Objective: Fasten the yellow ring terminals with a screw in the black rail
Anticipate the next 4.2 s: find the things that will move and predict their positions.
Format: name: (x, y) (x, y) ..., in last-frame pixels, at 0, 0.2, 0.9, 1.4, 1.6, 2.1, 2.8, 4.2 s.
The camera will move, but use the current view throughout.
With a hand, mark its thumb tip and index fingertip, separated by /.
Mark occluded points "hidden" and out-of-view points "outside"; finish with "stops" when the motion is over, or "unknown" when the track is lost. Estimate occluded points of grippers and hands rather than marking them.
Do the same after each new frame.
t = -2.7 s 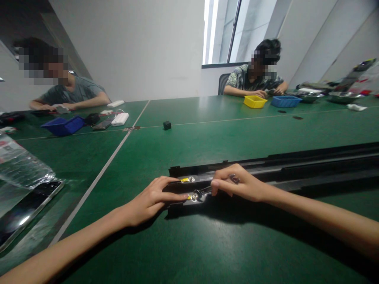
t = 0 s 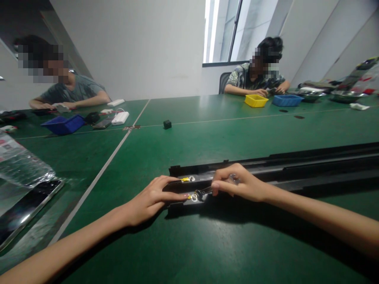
right hand: (210, 185)/(215, 195) (210, 185)/(216, 195) (210, 185)/(215, 194) (210, 188)/(214, 193) (210, 187)/(214, 194) (210, 187)/(214, 194) (211, 193)/(212, 197) (212, 192)/(212, 196)

